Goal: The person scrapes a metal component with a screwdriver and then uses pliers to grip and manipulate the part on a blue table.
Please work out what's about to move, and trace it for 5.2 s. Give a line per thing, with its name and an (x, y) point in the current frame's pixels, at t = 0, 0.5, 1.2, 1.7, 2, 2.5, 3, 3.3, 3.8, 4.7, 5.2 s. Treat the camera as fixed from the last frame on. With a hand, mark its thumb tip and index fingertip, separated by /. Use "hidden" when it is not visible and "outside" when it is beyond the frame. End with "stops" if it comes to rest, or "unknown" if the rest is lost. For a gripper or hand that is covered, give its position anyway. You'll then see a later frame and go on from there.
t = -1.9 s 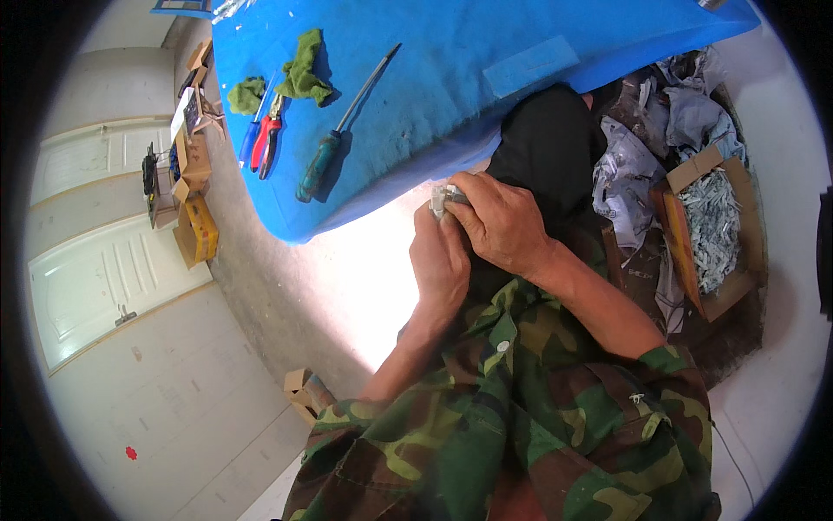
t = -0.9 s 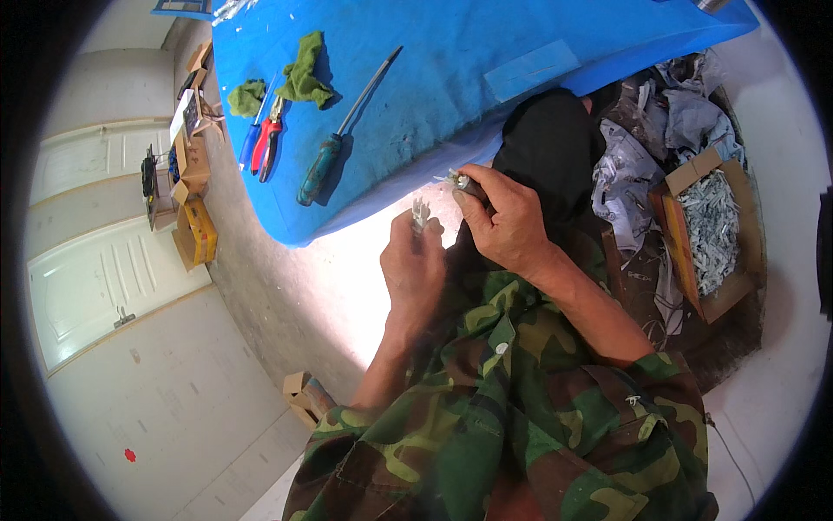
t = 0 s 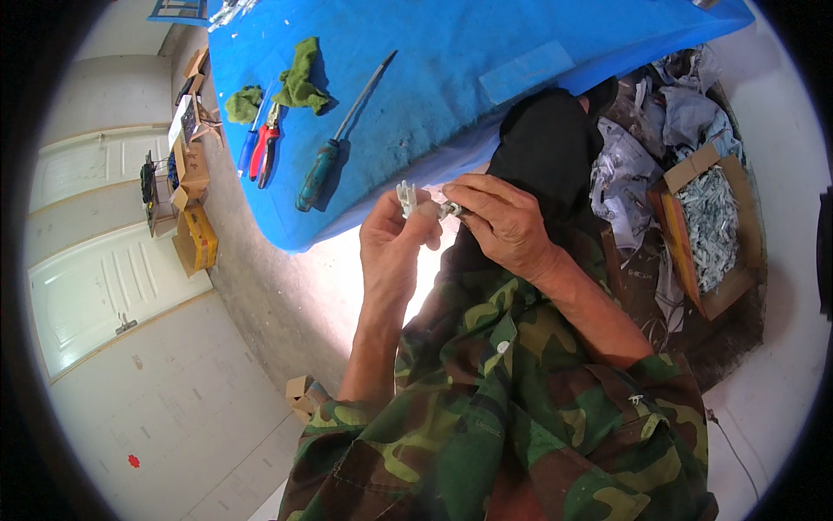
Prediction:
small grey metal component: (453, 208) (449, 214) (446, 229) (461, 199) (469, 193) (472, 192) (462, 193) (446, 184) (466, 153) (505, 169) (526, 155)
white plastic clip piece: (406, 198) (401, 196) (410, 207) (391, 193) (403, 196) (408, 197) (371, 185) (480, 111) hidden hidden hidden
left hand: (429, 205)/(427, 199) (424, 206)/(422, 198) (423, 211)/(419, 206) (410, 199)/(409, 193) (417, 202)/(413, 194) (420, 205)/(415, 193) (374, 192)/(377, 175) (494, 150)/(489, 109) (420, 154)/(409, 129) (381, 176)/(372, 164) (301, 174)/(292, 166)
right hand: (463, 209)/(454, 190) (460, 216)/(452, 196) (453, 235)/(448, 215) (453, 217)/(456, 192) (459, 208)/(465, 187) (460, 205)/(468, 183) (450, 204)/(461, 183) (436, 199)/(445, 180) (473, 166)/(456, 158) (520, 159)/(483, 163) (541, 141)/(509, 150)

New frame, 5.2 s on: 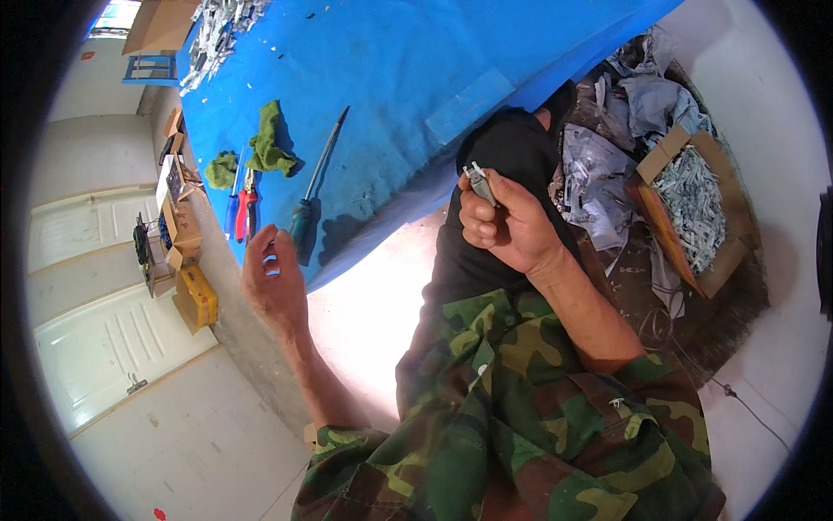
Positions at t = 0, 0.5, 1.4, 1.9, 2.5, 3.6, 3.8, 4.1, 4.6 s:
small grey metal component: (480, 186) (482, 181) (487, 183) (471, 189) (461, 190) (467, 205) stops
red-handled pliers: (246, 203) (246, 203) (246, 203) (247, 203) (239, 217) (388, 251) (391, 249) (406, 249) (413, 246)
left hand: (281, 236)/(271, 229) (282, 236)/(274, 230) (279, 235)/(269, 228) (250, 223)/(235, 217) (243, 230)/(245, 239) (400, 288)/(416, 247) (409, 270)/(420, 254) (422, 269)/(409, 245) (413, 265)/(394, 231)
right hand: (493, 170)/(463, 185) (498, 163)/(466, 183) (498, 168)/(469, 187) (481, 186)/(449, 187) (470, 193)/(444, 185) (465, 213)/(449, 192) (465, 212)/(449, 191) (464, 216)/(448, 193) (459, 222)/(444, 198)

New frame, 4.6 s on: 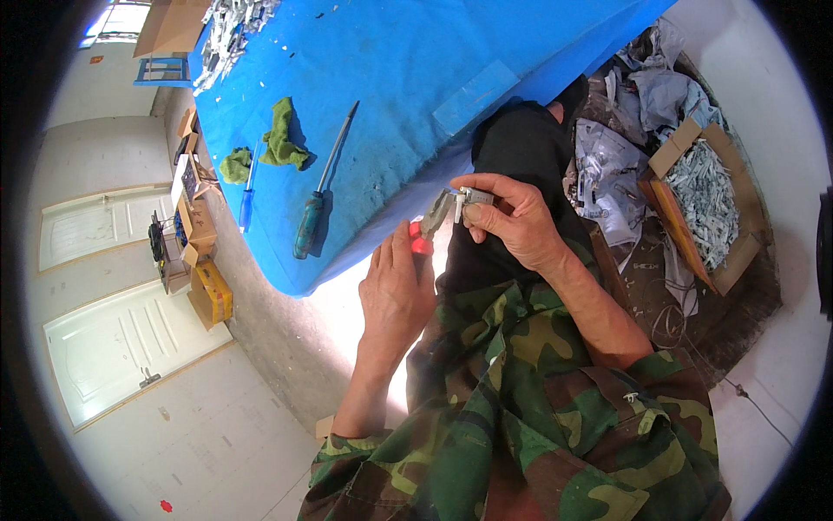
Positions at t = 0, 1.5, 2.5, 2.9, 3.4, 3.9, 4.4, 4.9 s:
small grey metal component: (474, 198) (470, 195) (465, 200) (464, 200) (457, 198) (453, 205) (449, 216) (447, 228)
red-handled pliers: (423, 236) (448, 260) (383, 258) (359, 262) (267, 244) (281, 240) stops
left hand: (424, 255)/(405, 221) (458, 281)/(464, 280) (399, 273)/(402, 256) (372, 271)/(371, 269) (280, 246)/(272, 254) (272, 239)/(263, 237) (417, 210)/(432, 222) (419, 213)/(429, 224)
right hand: (468, 211)/(453, 188) (474, 201)/(452, 191) (458, 214)/(448, 196) (457, 215)/(449, 195) (462, 206)/(444, 191) (453, 220)/(444, 195) (451, 231)/(444, 208) (449, 239)/(441, 220)

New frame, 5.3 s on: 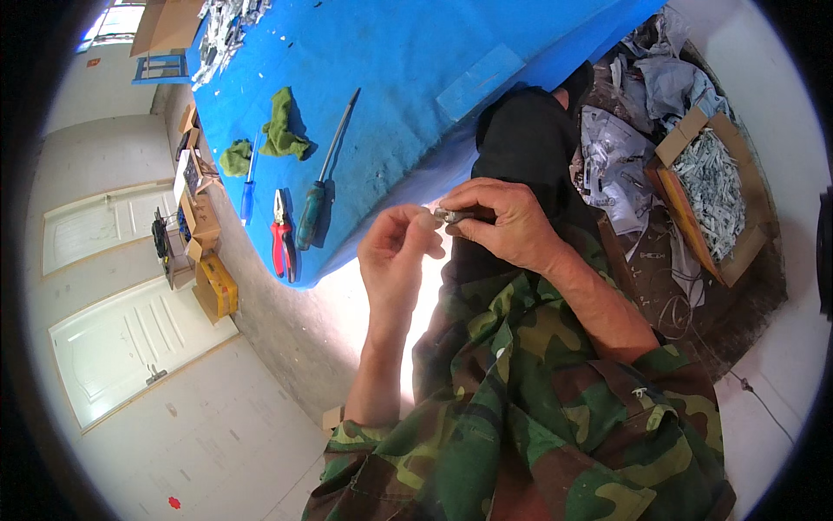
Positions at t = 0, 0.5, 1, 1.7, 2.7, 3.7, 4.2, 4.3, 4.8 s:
left hand: (426, 216)/(427, 216) (429, 216)/(424, 212) (431, 219)/(427, 224) (419, 220)/(421, 228) (420, 215)/(424, 227) (417, 224)/(420, 229) (424, 229)/(429, 225) (424, 230)/(430, 228) (420, 226)/(426, 235)

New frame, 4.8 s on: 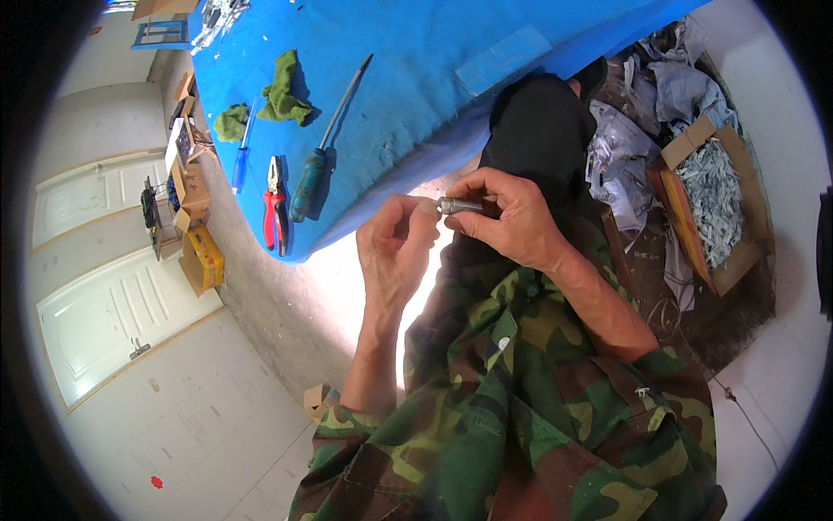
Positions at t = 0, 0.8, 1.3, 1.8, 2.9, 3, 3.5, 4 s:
left hand: (426, 203)/(431, 213) (424, 209)/(427, 217) (429, 212)/(430, 216) (434, 219)/(433, 223) (422, 204)/(435, 226) (421, 201)/(435, 226) (431, 193)/(444, 207) (431, 192)/(438, 201)
right hand: (454, 219)/(451, 197) (452, 230)/(454, 207) (457, 222)/(456, 207) (460, 221)/(460, 207) (465, 196)/(449, 202) (467, 193)/(451, 203) (471, 184)/(468, 214) (472, 177)/(463, 216)

